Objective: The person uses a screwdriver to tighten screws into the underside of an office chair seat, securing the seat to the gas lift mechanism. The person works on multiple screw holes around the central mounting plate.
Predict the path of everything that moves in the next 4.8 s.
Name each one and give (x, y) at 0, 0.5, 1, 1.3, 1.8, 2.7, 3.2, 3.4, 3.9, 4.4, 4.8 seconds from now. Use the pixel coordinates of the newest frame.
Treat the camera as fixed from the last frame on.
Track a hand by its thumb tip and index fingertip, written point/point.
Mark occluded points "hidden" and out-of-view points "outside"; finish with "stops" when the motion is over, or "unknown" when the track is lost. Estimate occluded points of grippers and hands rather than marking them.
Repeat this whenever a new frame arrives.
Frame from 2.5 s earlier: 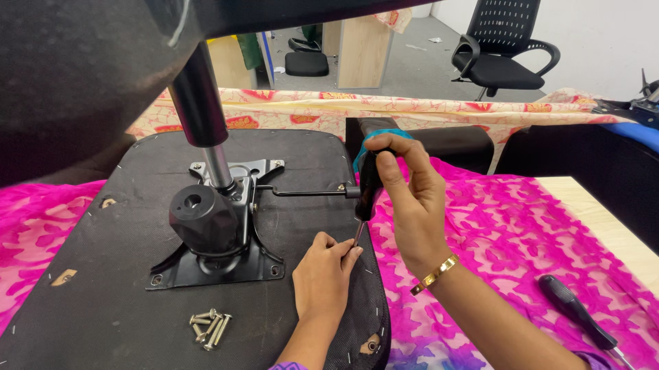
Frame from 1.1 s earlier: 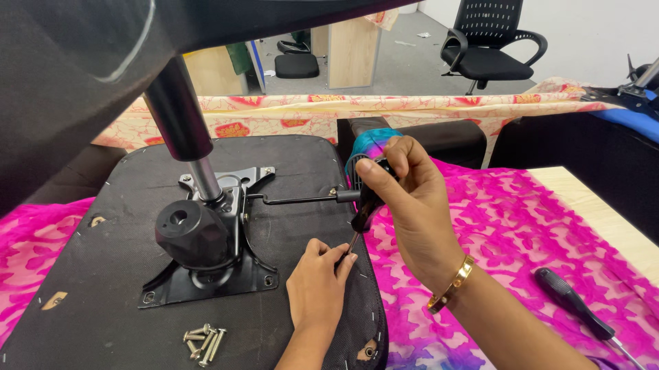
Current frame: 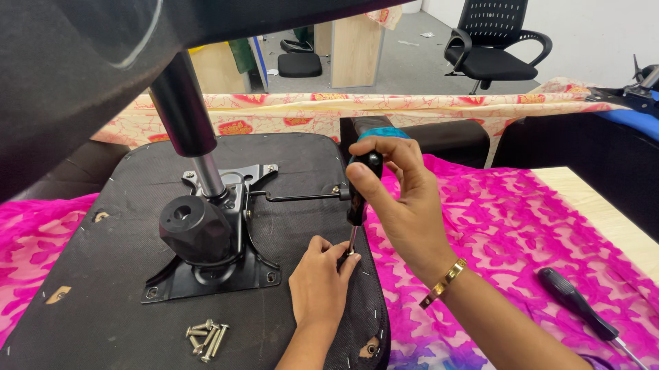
right hand: (360, 165)/(355, 152) (366, 164)/(369, 153) (382, 156)/(367, 142) (376, 157)/(359, 149) (372, 162)/(362, 159) (375, 164)/(369, 142) (387, 150)/(365, 145) (379, 156)/(372, 147) (377, 156)/(375, 147) (382, 154)/(381, 152) (372, 164)/(378, 152)

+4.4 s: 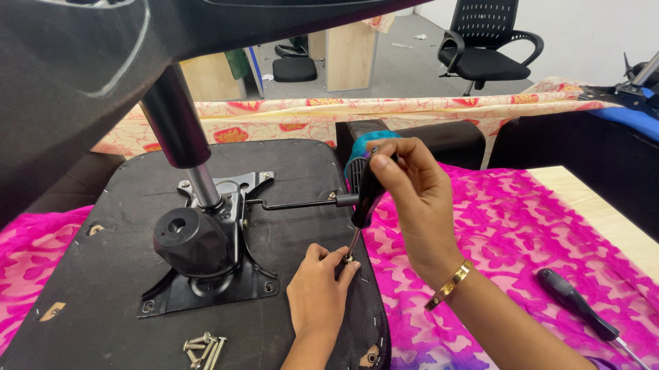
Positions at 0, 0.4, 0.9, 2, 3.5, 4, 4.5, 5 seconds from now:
right hand: (376, 162)/(376, 160) (366, 172)/(372, 160) (371, 168)/(390, 155) (358, 182)/(364, 165) (386, 169)/(395, 153) (408, 155)/(385, 148) (389, 162)/(372, 153) (376, 167)/(370, 156)

